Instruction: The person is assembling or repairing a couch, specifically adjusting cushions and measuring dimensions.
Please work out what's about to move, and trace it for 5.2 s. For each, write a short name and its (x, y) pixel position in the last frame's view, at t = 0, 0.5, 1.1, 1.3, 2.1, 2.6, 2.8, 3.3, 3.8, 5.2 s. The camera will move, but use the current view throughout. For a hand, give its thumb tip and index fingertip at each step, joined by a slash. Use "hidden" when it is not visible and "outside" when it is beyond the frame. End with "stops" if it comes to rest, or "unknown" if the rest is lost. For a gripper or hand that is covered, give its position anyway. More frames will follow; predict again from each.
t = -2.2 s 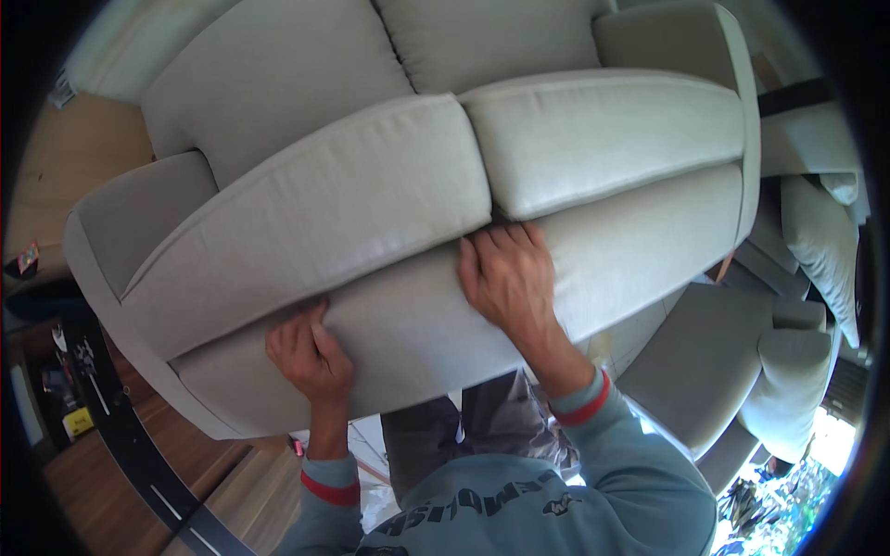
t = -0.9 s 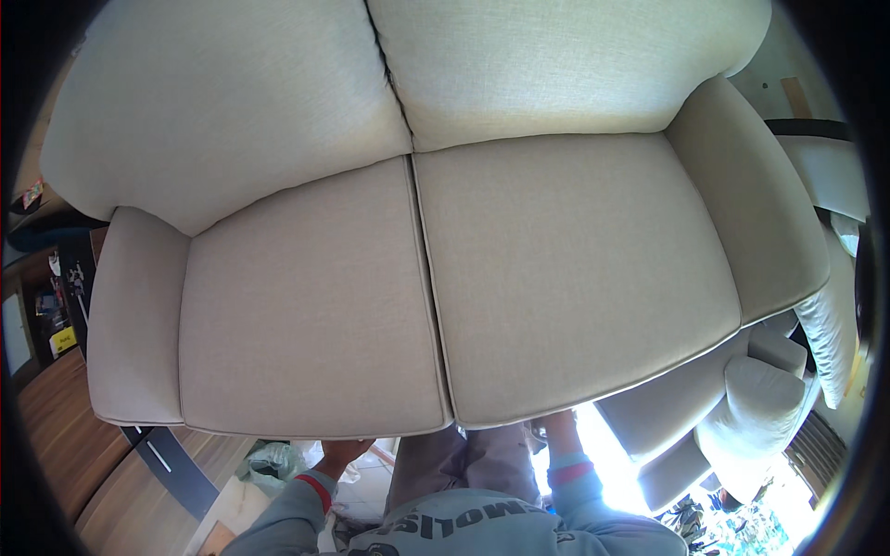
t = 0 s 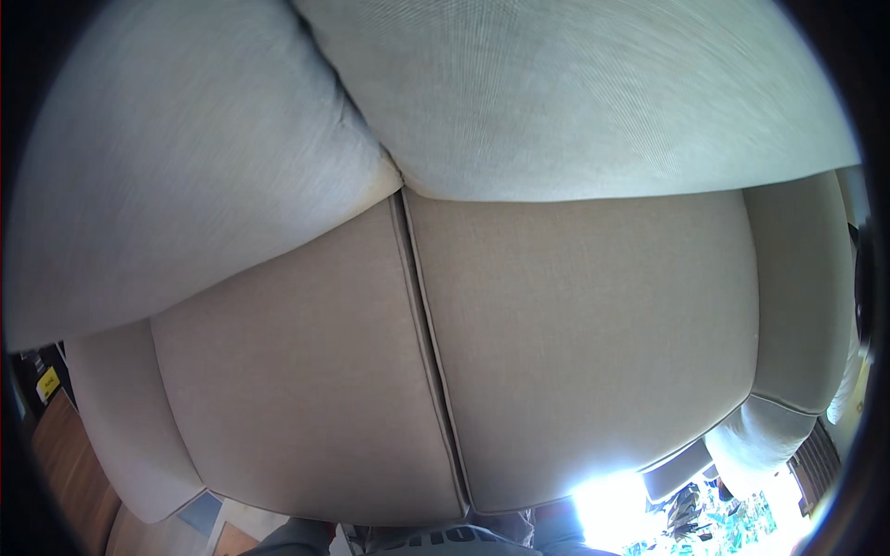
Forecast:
beige two-seat sofa: (417, 292) (405, 263) (445, 271) (443, 328) (459, 308) stops
beige back cushion: (188, 160) (188, 160) (213, 374) (205, 367) (68, 173) (89, 164) (73, 221) (97, 268) (76, 235) hidden
beige back cushion: (584, 97) (584, 97) (667, 203) (692, 178) (791, 154) (725, 311) (712, 275) (715, 285) (715, 285) (691, 230)
left hand: (375, 429)/(367, 402) (374, 431)/(365, 404) (400, 429)/(387, 404) (361, 438)/(343, 403) unknown
right hand: (543, 425)/(550, 413) (528, 373)/(535, 361) (639, 398)/(628, 357) (738, 391)/(728, 325) (563, 474)/(569, 468) (670, 455)/(659, 412) (678, 429)/(676, 392) (689, 389)/(736, 316) unknown

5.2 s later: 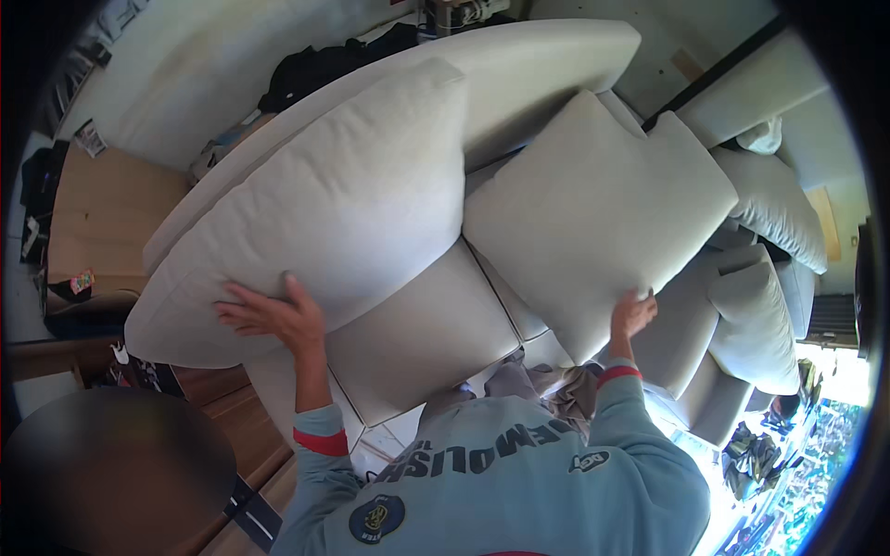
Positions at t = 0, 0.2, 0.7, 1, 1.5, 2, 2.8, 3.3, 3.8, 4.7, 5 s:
beige back cushion: (598, 215) (606, 222) (594, 146) (568, 119) (538, 107) (529, 116) (534, 106) (549, 110) (552, 111) hidden hidden
left hand: (285, 270)/(223, 290) (372, 264)/(298, 264) (479, 212)/(490, 194) (531, 182)/(470, 136) (494, 95)/(430, 101) (453, 126)/(410, 144) (481, 143)/(431, 153) (457, 79)/(393, 77) (548, 396)/(536, 400) (563, 462)/(565, 460) (597, 398)/(601, 387)
right hand: (632, 282)/(646, 284) (659, 325)/(647, 327) (588, 214)/(587, 178) (629, 175)/(634, 159) (621, 92)/(625, 81) (670, 95)/(649, 94) (573, 114)/(574, 71) (551, 104)/(546, 64) (553, 105)/(557, 59) (425, 439)/(394, 449) (335, 434)/(318, 445)

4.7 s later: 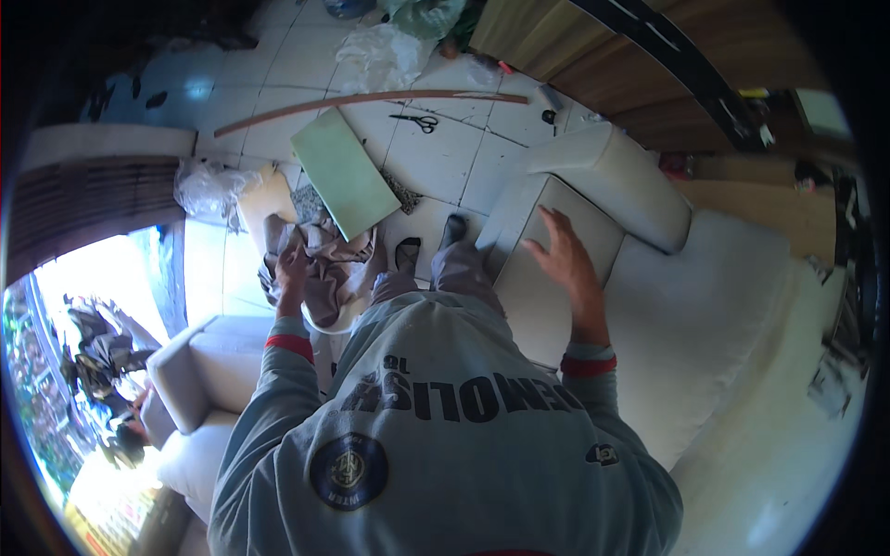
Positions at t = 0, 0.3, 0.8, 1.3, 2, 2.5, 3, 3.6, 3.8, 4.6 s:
left hand: (297, 251)/(292, 250) (334, 333)/(334, 339) (452, 283)/(438, 286) (445, 300)/(431, 304) (473, 313)/(454, 333) unknown
right hand: (526, 238)/(543, 202) (581, 162)/(587, 137) (595, 151)/(591, 143) (568, 128)/(571, 119) (546, 110)/(552, 96) (549, 112)/(554, 100) (546, 112)/(551, 101) (553, 111)/(555, 96) (561, 110)/(562, 98) (595, 126)/(593, 124)

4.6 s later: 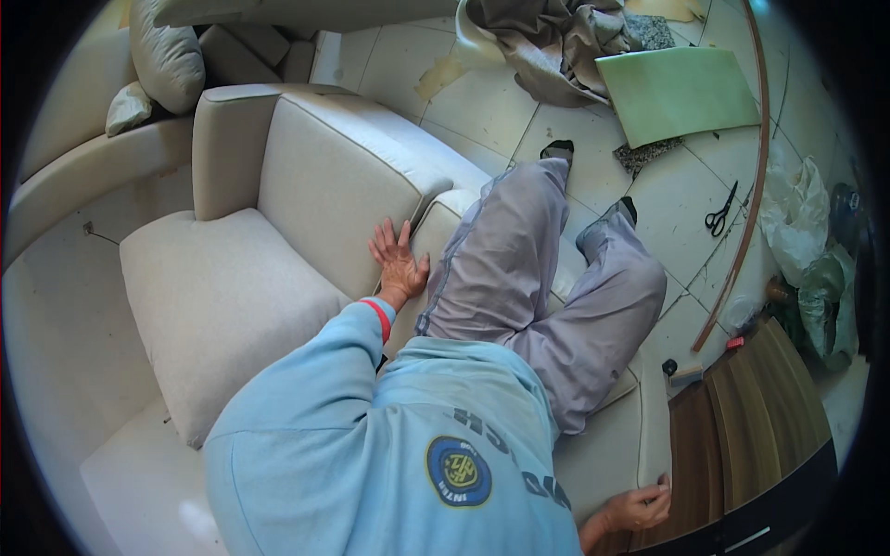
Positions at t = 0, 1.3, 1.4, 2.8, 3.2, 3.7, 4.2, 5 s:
beige back cushion: (240, 473) (240, 473) (240, 473) (240, 473) (240, 473) (240, 473) (424, 509) (435, 508)
left hand: (429, 255)/(405, 222) (411, 261)/(394, 224) (408, 267)/(405, 236) (676, 99)/(688, 105) (678, 106)/(672, 110) (639, 70)/(638, 75) (683, 334)/(695, 330) outside
right hand: (666, 485)/(666, 478) (648, 486)/(655, 474) (645, 484)/(653, 474) (475, 302)/(474, 306) (486, 325)/(486, 327) (517, 418)/(525, 441) (375, 538)/(362, 539) (209, 297)/(264, 291)

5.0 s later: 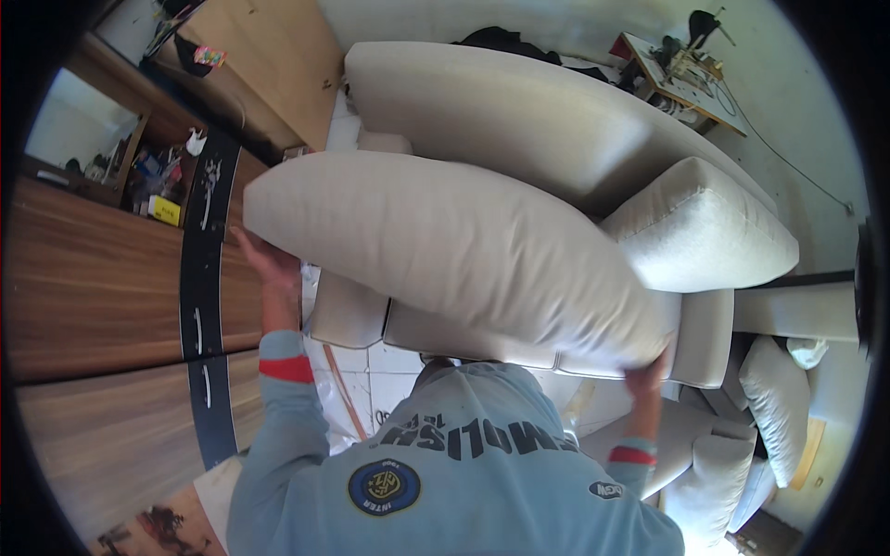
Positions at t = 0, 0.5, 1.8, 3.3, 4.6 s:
beige back cushion: (452, 250) (469, 160) (483, 136) stops
left hand: (231, 226)/(259, 201) (317, 111)/(299, 101) (666, 230)/(637, 194) (432, 447)/(421, 441) (436, 411)/(438, 417)
right hand: (672, 332)/(640, 317) (562, 221)/(617, 218) (759, 279)/(742, 269) (404, 355)/(382, 341) (358, 326)/(350, 318)

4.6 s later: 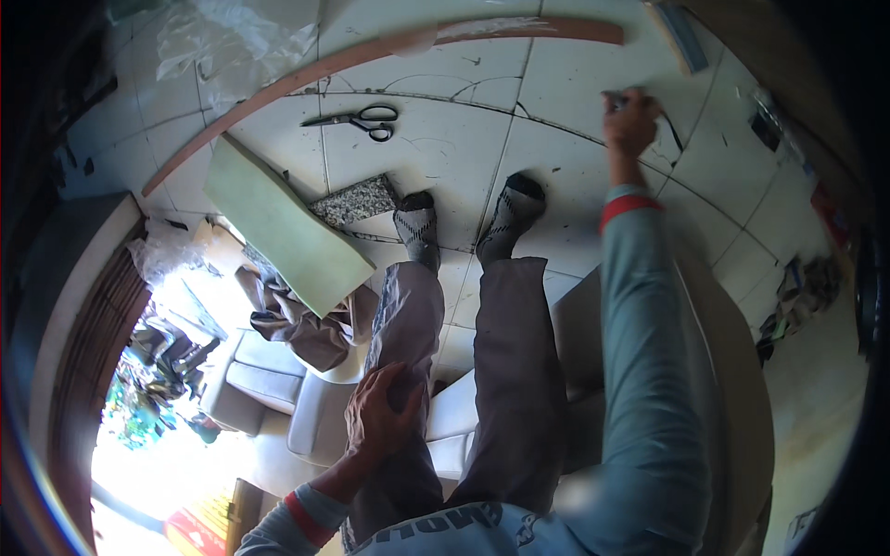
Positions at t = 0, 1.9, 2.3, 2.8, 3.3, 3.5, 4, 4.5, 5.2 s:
black tape measure with green tape: (629, 101) outside outside outside outside outside outside outside outside
left hand: (423, 388)/(406, 364) (539, 449)/(535, 421) (387, 380)/(376, 350) (445, 411)/(418, 383) (437, 412)/(418, 386) stops
right hand: (615, 98)/(637, 91) outside outside outside outside outside outside outside outside

